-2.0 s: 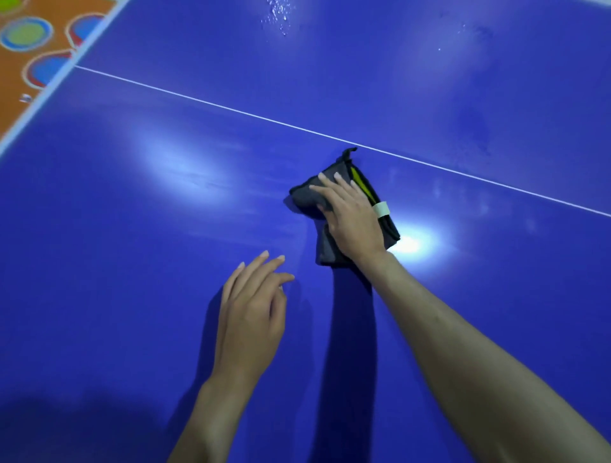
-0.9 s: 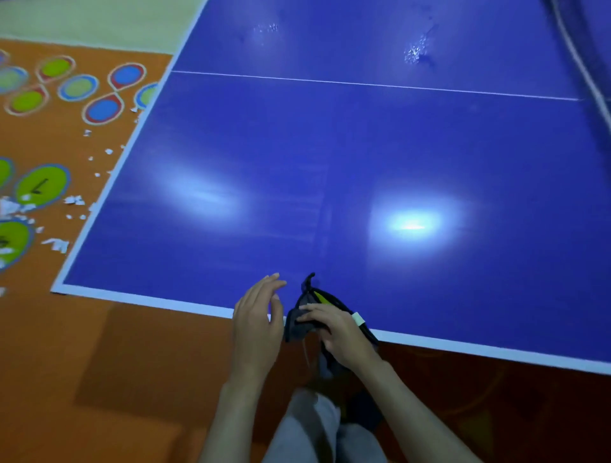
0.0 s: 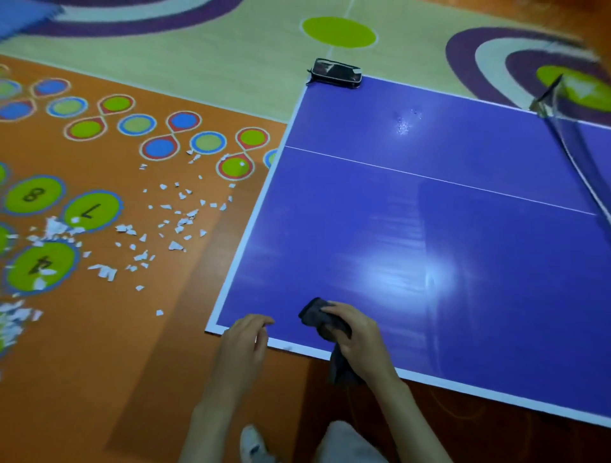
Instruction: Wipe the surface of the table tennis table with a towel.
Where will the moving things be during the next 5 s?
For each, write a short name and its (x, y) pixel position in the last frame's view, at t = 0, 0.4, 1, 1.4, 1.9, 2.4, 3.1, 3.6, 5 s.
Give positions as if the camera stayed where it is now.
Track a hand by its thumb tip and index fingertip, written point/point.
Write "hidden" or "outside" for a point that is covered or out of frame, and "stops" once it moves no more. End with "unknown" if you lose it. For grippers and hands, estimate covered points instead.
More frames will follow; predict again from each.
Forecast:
dark gray towel: (334, 336) (271, 273) (263, 213) (235, 161) (258, 117) (294, 85) (297, 99) (300, 133) (307, 133)
left hand: (259, 330)/(271, 324) (213, 262)/(224, 260) (221, 180)/(231, 181) (207, 117)/(215, 123) (233, 91)/(238, 97) (281, 66)/(286, 69) (324, 79)/(327, 81) (337, 95)/(342, 98) (348, 95)/(353, 99)
right hand: (333, 328)/(325, 310) (270, 261)/(268, 246) (271, 204)/(274, 194) (243, 156)/(246, 145) (263, 115)/(267, 104) (298, 84)/(303, 75) (304, 102)/(312, 98) (303, 132)/(315, 134) (311, 131)/(322, 138)

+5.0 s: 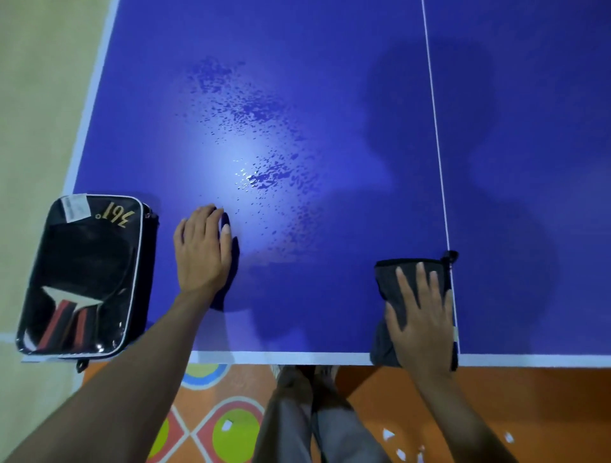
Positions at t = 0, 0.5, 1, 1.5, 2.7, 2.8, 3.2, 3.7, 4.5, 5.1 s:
dark gray towel: (415, 311) (320, 300) (285, 254) (425, 245) (405, 187) (384, 184) (256, 171) (418, 150) (276, 131) (372, 121)
left hand: (220, 228)/(217, 215) (216, 231)/(218, 214) (217, 219)/(216, 208) (225, 196)/(221, 181) (228, 195)/(220, 184) (228, 194)/(221, 184) (222, 195)/(213, 177) (225, 195)/(213, 177) (225, 196)/(217, 180) (230, 196)/(221, 181)
right hand: (391, 304)/(406, 272) (294, 292)/(310, 258) (267, 252)/(271, 216) (405, 231)/(420, 205) (384, 175)/(400, 152) (364, 171)/(380, 147) (232, 167)/(234, 138) (397, 140)/(410, 118) (258, 127)/(257, 102) (354, 107)/(368, 86)

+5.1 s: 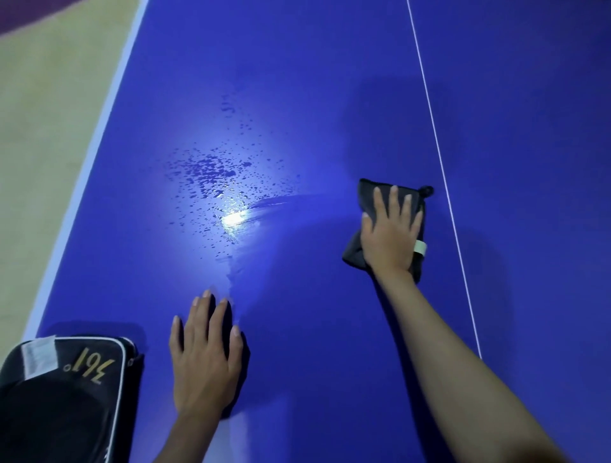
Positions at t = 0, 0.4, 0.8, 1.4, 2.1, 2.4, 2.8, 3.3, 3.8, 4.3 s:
dark gray towel: (388, 229) (274, 240) (416, 226) (309, 228) (79, 222) (193, 221) (204, 240) (84, 265) (228, 313) outside
left hand: (231, 329)/(219, 304) (228, 329)/(215, 305) (229, 329)/(216, 305) (214, 328)/(214, 298) (29, 302)/(22, 277) (35, 294)/(30, 274) (10, 288)/(19, 268) outside (57, 317)/(69, 292) (83, 430)/(93, 396)
right hand: (368, 215)/(382, 191) (253, 240)/(253, 208) (397, 214)/(411, 194) (290, 216)/(305, 191) (61, 221)/(62, 187) (180, 215)/(188, 187) (188, 231)/(203, 202) (70, 265)/(75, 226) (208, 306)/(222, 269) (195, 453)/(216, 408)

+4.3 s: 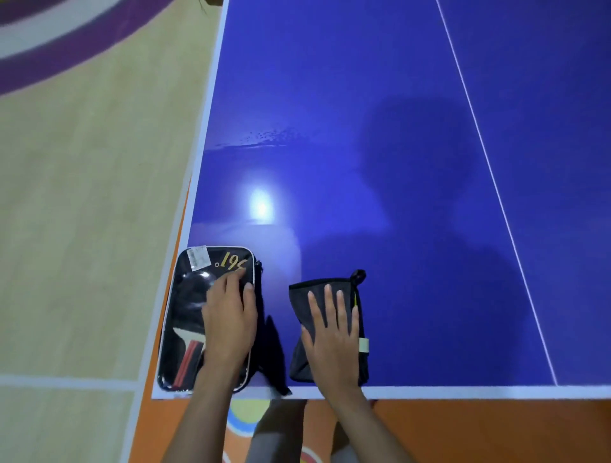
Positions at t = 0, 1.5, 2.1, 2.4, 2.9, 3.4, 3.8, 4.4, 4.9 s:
dark gray towel: (328, 330) (333, 370) (333, 370) (333, 370) (333, 370) (333, 370) (332, 364) (262, 247) (206, 256)
black paddle case: (208, 319) (208, 325) (294, 289) (416, 299) (466, 309) (474, 310) stops
left hand: (247, 287)/(246, 271) (173, 315)/(167, 315) (259, 285)/(254, 285) (387, 298)/(377, 299) (430, 309)/(437, 312) (348, 304)/(346, 294) (233, 301)/(234, 289) (171, 311)/(167, 282) (166, 304)/(163, 280)
right hand: (305, 327)/(319, 294) (239, 332)/(244, 322) (336, 296)/(338, 278) (461, 306)/(462, 287) (512, 314)/(509, 295) (409, 322)/(395, 304) (311, 354)/(320, 321) (243, 237)/(256, 213) (190, 253)/(189, 228)

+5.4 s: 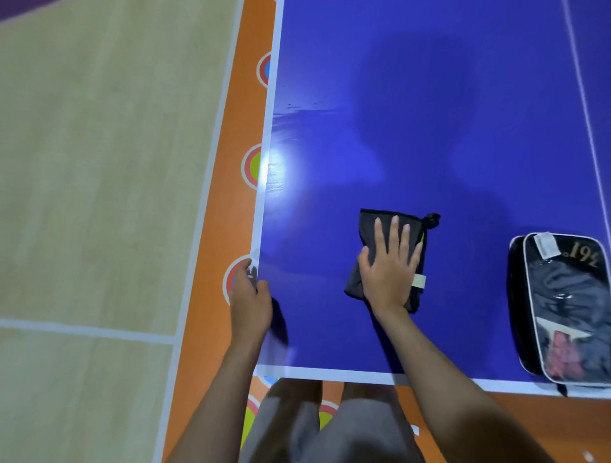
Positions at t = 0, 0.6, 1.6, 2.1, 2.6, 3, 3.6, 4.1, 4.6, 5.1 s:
dark gray towel: (390, 260) (276, 292) (275, 329) (383, 339) (274, 340) (275, 250) (283, 139) (271, 279) (305, 281) (319, 149)
left hand: (259, 280)/(251, 260) (231, 311)/(225, 290) (238, 290)/(238, 280) (245, 294)/(243, 284) (218, 301)/(225, 285) (220, 277)/(222, 257) (229, 257)/(234, 244) (214, 283)/(221, 264) (242, 265)/(245, 248) (267, 257)/(261, 239)
right hand: (371, 248)/(386, 222) (258, 290)/(258, 258) (250, 330)/(260, 293) (365, 335)/(376, 303) (248, 343)/(253, 308) (252, 250)/(256, 219) (261, 138)/(268, 112) (249, 281)/(253, 248) (283, 288)/(277, 255) (300, 147)/(305, 123)

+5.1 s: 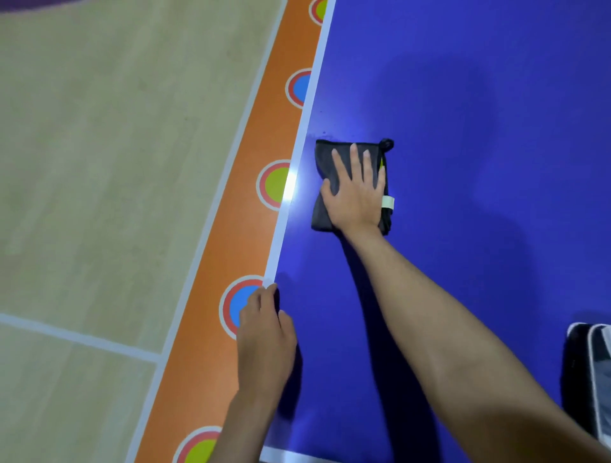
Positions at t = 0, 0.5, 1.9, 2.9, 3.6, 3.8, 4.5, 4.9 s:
dark gray towel: (352, 187) (353, 284) (376, 183) (399, 392) (412, 177) (410, 188) (438, 457) (458, 335)
left hand: (278, 309)/(273, 284) (286, 314)/(275, 286) (287, 318)/(272, 290) (343, 385)/(340, 356) (333, 328)/(343, 310) (337, 320)/(343, 307) (394, 412)/(386, 384) (388, 385)/(386, 362)
right hand: (330, 181)/(340, 154) (329, 281)/(338, 246) (354, 180)/(361, 152) (370, 385)/(386, 345) (387, 173)/(394, 145) (389, 187)/(394, 158) (406, 460)/(423, 418) (432, 326)/(446, 292)

